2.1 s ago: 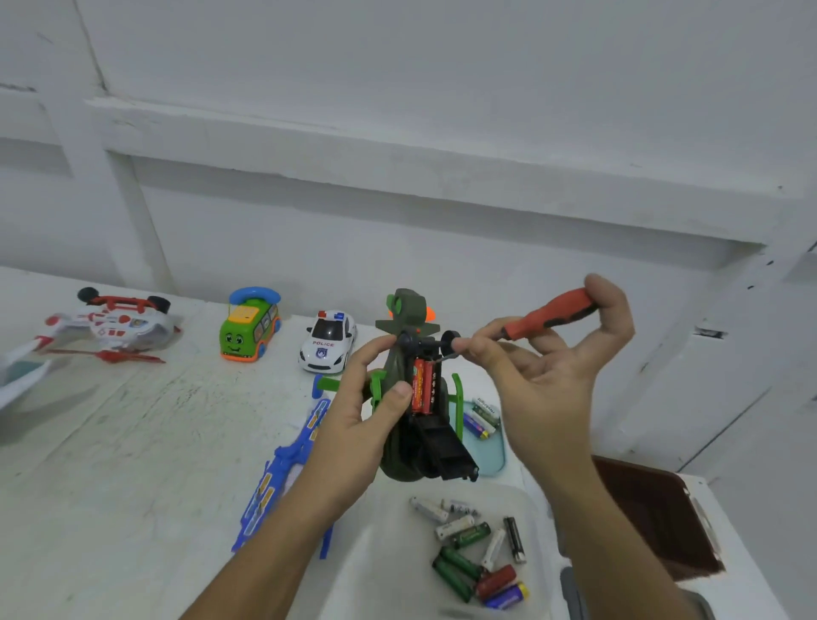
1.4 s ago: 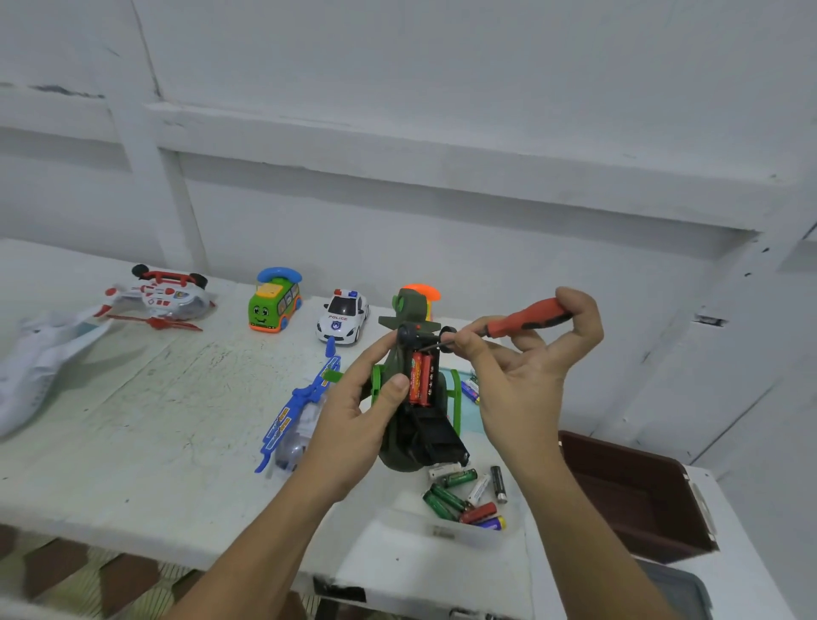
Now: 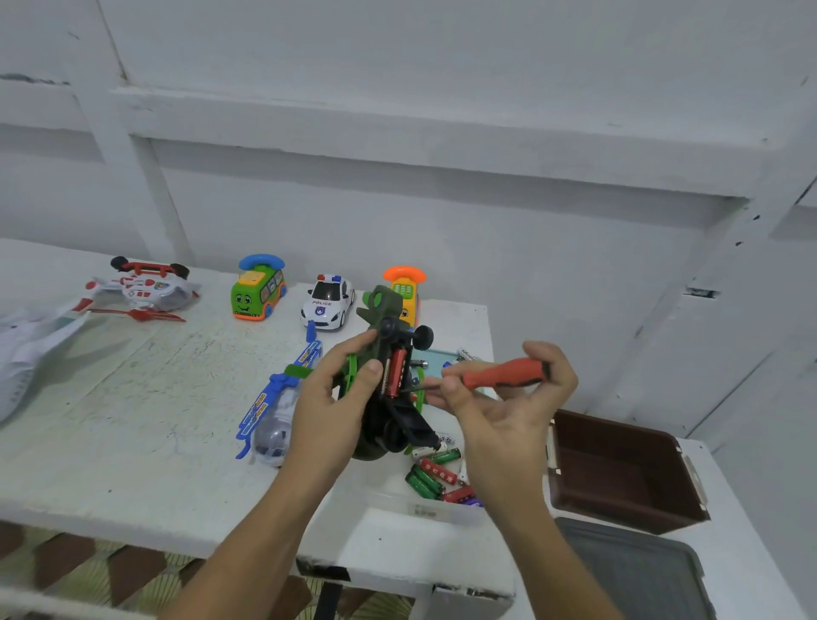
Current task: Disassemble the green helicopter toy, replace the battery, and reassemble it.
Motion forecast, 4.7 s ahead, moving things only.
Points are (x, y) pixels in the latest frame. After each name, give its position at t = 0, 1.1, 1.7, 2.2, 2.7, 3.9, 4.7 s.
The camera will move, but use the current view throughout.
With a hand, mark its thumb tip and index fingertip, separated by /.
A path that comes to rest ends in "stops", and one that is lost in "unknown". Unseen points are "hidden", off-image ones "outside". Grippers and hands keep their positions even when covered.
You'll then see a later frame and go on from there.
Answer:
green toy helicopter: (387, 387) (380, 384) (385, 381) (390, 369) (402, 374) (404, 371) (379, 339)
red-handled screwdriver: (485, 377) (499, 407) (463, 320) (461, 294) (489, 307) (500, 343) (498, 319)
red battery: (396, 372) (405, 391) (424, 489) stops
black and gold battery: hidden hidden (387, 369) (391, 360) (406, 368) (433, 396) hidden
left hand: (377, 358)/(378, 326) (373, 360)/(378, 324) (373, 349)/(378, 316) (377, 339)/(382, 309) (391, 349)/(398, 318) (397, 347)/(406, 317) (357, 311)/(360, 293)
right hand: (446, 380)/(517, 344) (511, 394)/(541, 379) (462, 312)/(482, 291) (452, 294)/(472, 277) (484, 306)/(499, 284) (493, 338)/(501, 315) (508, 324)/(519, 320)

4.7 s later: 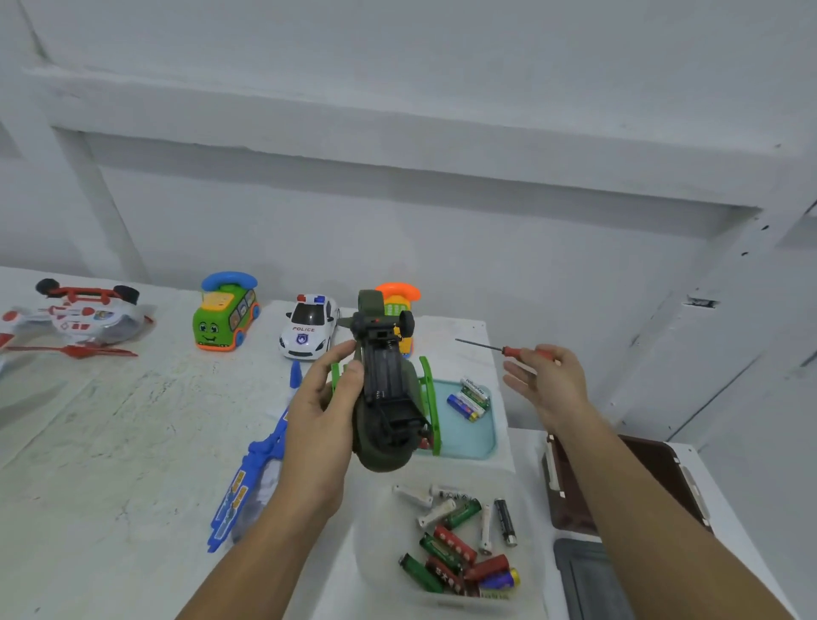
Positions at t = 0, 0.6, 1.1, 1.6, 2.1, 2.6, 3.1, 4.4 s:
green toy helicopter: (386, 396) (395, 379) (394, 380) (395, 385) (407, 386) (399, 391) (399, 391) (423, 382)
red-handled screwdriver: (513, 352) (472, 347) (474, 354) stops
white battery: (476, 390) (476, 390) (476, 390) (479, 351) (453, 318) (405, 358) (401, 375) (422, 372)
left hand: (357, 362)/(359, 338) (365, 349)/(369, 330) (364, 353)/(366, 333) (366, 355)/(369, 334) (380, 355)/(383, 334) (379, 355)/(380, 332) (376, 352)/(382, 326) (401, 355)/(397, 322)
right hand: (521, 354)/(533, 349) (478, 370)/(474, 364) (476, 381)/(481, 387) (493, 347)/(490, 355) (459, 289)/(470, 284) (400, 341)/(415, 350) (397, 354)/(405, 357) (419, 353)/(430, 322)

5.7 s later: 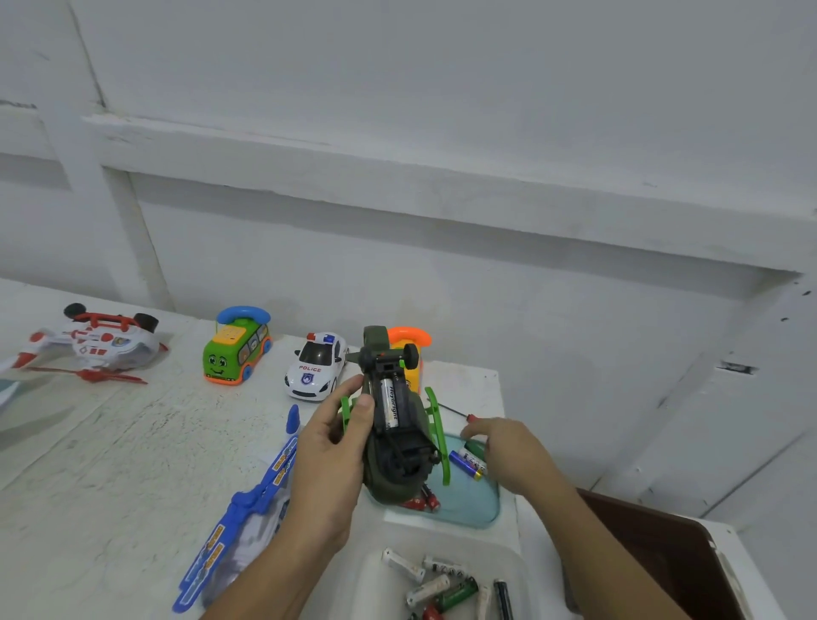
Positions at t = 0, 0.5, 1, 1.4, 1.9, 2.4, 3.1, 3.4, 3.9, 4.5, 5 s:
green toy helicopter: (396, 427) (400, 438) (416, 442) (412, 446) (417, 445) (383, 415) (379, 413) (390, 417) (403, 421) (424, 417) (431, 417)
white battery: (389, 403) (394, 414) (412, 419) (399, 410) (382, 399) (367, 388) (366, 388) hidden hidden hidden hidden
white battery: (474, 461) (478, 452) (445, 392) (413, 425) (416, 419) (374, 389) (359, 384) (367, 388) (386, 390) (414, 385) (425, 381)
blue battery: (465, 465) (465, 465) (465, 465) (465, 465) (465, 465) (465, 465) (457, 453) (450, 377) (411, 391) (430, 385) (437, 379)
left hand: (371, 395)/(368, 368) (373, 404)/(371, 378) (391, 412)/(390, 385) (393, 406)/(394, 380) (397, 403)/(400, 378) (353, 382)/(360, 364) (354, 388)/(360, 361) (367, 390)/(365, 357) (389, 395)/(404, 368) (403, 391)/(416, 363) (409, 387)/(428, 371)
right hand: (496, 449)/(461, 438) (480, 459)/(466, 447) (443, 384)/(453, 364) (419, 423)/(410, 404) (430, 412)/(429, 400) (463, 408)/(466, 406) (470, 457)/(452, 443) (455, 395)/(452, 376) (422, 410)/(422, 396) (426, 407)/(440, 389) (454, 400)/(458, 372)

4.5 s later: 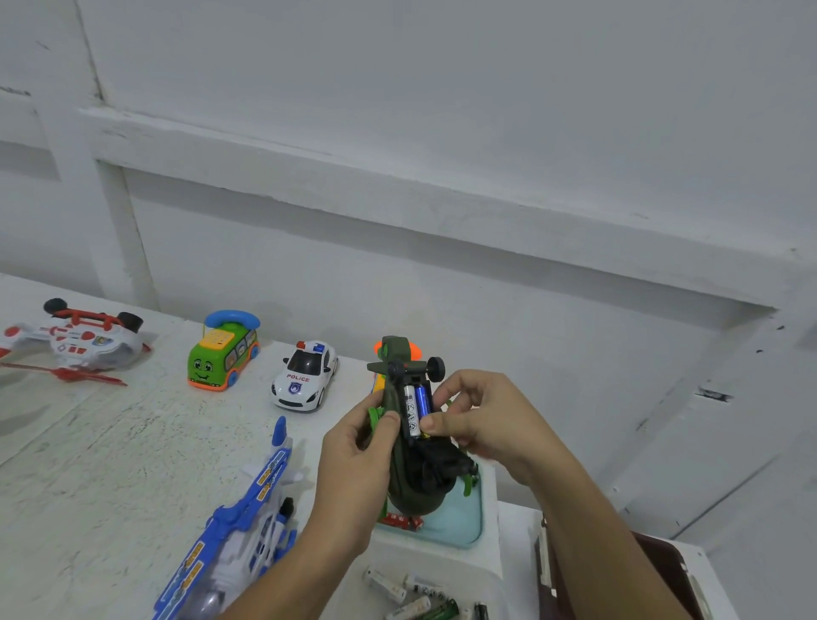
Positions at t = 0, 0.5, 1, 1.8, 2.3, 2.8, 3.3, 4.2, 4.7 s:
green toy helicopter: (415, 437) (422, 438) (427, 438) (435, 427) (428, 431) (414, 431) stops
red-handled screwdriver: (466, 441) (466, 441) (466, 441) (466, 441) (466, 441) (465, 434) (520, 343) (480, 311) (474, 307)
left hand: (395, 410)/(410, 383) (401, 405)/(421, 391) (406, 406)/(419, 386) (423, 402)/(427, 374) (423, 416)/(418, 387) (409, 416)/(403, 390) (416, 417)/(413, 390) stops
right hand: (417, 427)/(431, 409) (447, 423)/(451, 395) (430, 396)/(431, 373) (437, 390)/(449, 345) (458, 377)/(454, 359) (477, 452)/(485, 448) (527, 342)/(528, 332) (492, 302)/(507, 251) (489, 302)/(504, 250)

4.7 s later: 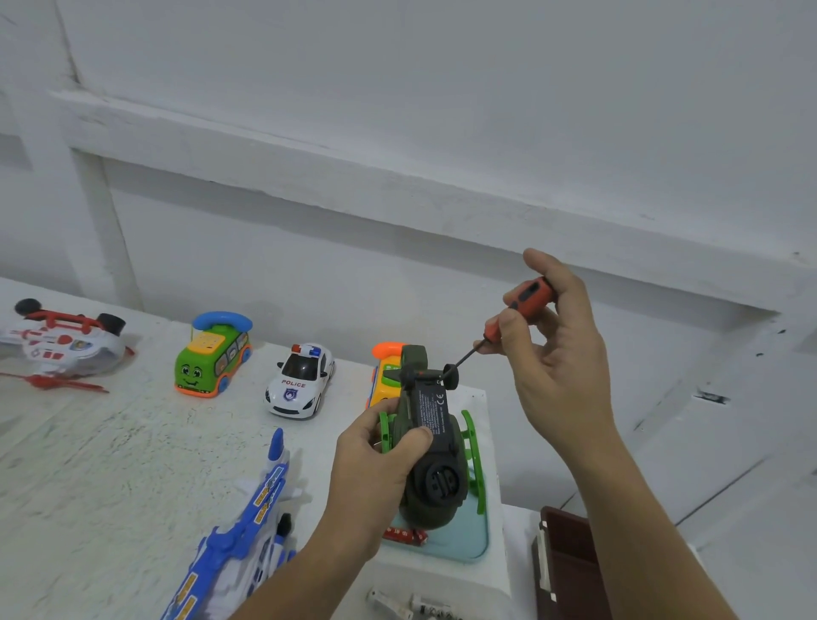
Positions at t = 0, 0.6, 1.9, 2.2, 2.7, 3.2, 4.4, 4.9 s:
green toy helicopter: (428, 445) (439, 446) (458, 453) (452, 457) (442, 460) (440, 456) (445, 443) (445, 435)
red-handled screwdriver: (503, 323) (498, 327) (524, 345) (522, 356) (503, 357) (496, 348) (499, 340) (498, 325)
left hand: (426, 428)/(419, 399) (436, 431)/(428, 399) (450, 441)/(432, 418) (445, 445)/(425, 427) (438, 447)/(412, 430) (435, 444)/(410, 425) (442, 433)/(417, 417) (442, 425)/(419, 410)
right hand: (507, 312)/(526, 257) (495, 311)/(530, 285) (541, 321)/(552, 300) (512, 314)/(561, 312) (492, 319)/(536, 317) (525, 317)/(524, 290) (500, 319)/(522, 302) (487, 328)/(522, 292)

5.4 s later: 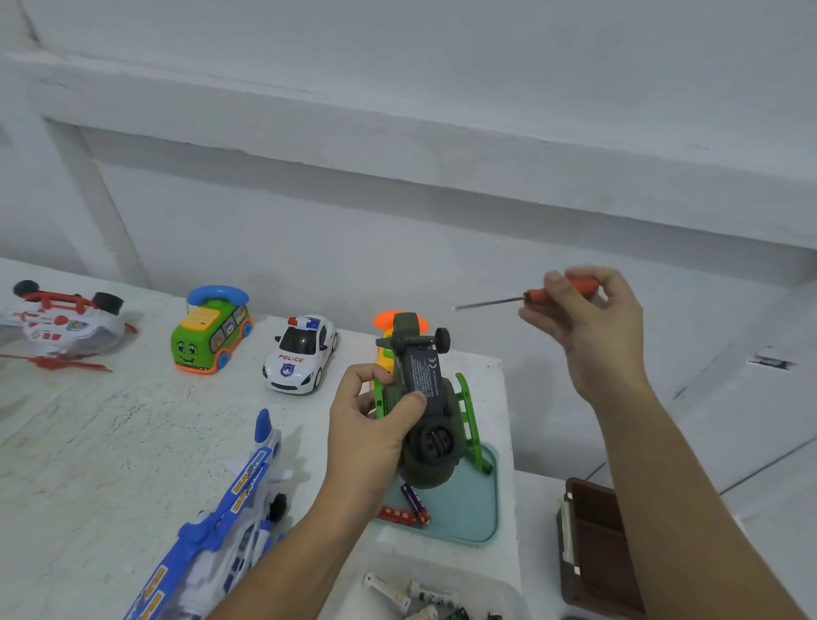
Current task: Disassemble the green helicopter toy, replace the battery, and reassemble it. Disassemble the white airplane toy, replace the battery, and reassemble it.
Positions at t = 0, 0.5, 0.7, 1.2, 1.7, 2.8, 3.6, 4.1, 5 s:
green toy helicopter: (423, 407) (414, 413) (409, 415) (407, 417) (398, 422) (329, 450) outside outside outside
red-handled screwdriver: (536, 297) (478, 425) stops
left hand: (419, 396)/(396, 382) (408, 400)/(384, 389) (405, 404)/(381, 390) (402, 399)/(378, 386) (382, 380)/(381, 370) (262, 517)/(186, 470) outside outside outside
right hand: (548, 276)/(566, 274) (477, 419)/(499, 429) (477, 421)/(483, 425) (493, 418)/(492, 420) (418, 397)/(420, 371) (356, 482)/(380, 407) (46, 481)/(6, 478) (35, 514)/(35, 502) outside

